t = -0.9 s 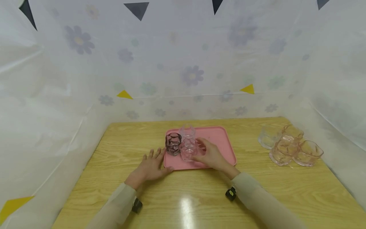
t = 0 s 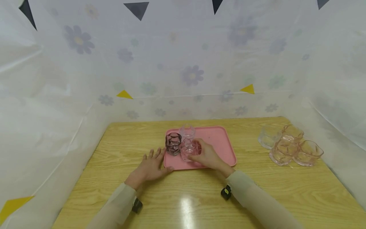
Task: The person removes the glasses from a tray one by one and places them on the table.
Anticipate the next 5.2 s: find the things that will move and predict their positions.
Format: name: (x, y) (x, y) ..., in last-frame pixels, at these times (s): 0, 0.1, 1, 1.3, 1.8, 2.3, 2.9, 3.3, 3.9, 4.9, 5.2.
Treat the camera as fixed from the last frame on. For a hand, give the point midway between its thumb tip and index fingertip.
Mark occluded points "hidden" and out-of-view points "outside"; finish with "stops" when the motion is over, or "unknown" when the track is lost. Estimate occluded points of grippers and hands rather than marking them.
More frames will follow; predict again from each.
pink-tinted glass: (189, 150) (190, 150) (218, 139) (231, 136) (243, 136) (247, 137) (249, 137) stops
right hand: (191, 149) (191, 149) (221, 136) (233, 134) (244, 135) (250, 136) (253, 136) (251, 136) (249, 127) (203, 134) (198, 135)

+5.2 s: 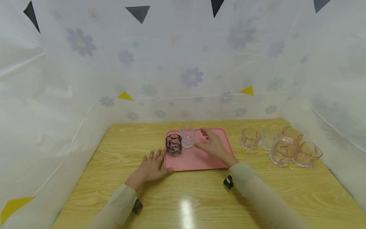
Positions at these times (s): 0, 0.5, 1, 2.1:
right hand: (198, 136) (193, 137) (191, 135) (195, 135)

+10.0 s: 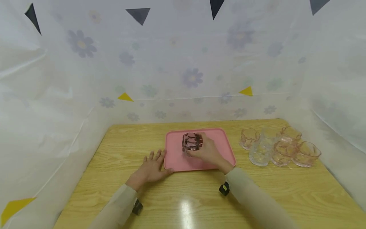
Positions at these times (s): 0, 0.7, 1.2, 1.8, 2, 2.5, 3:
dark smoky glass: (192, 144) (217, 146) (236, 154) (258, 165) (264, 167) (280, 170) (291, 171)
right hand: (193, 143) (220, 146) (238, 153) (261, 165) (267, 167) (285, 169) (297, 170)

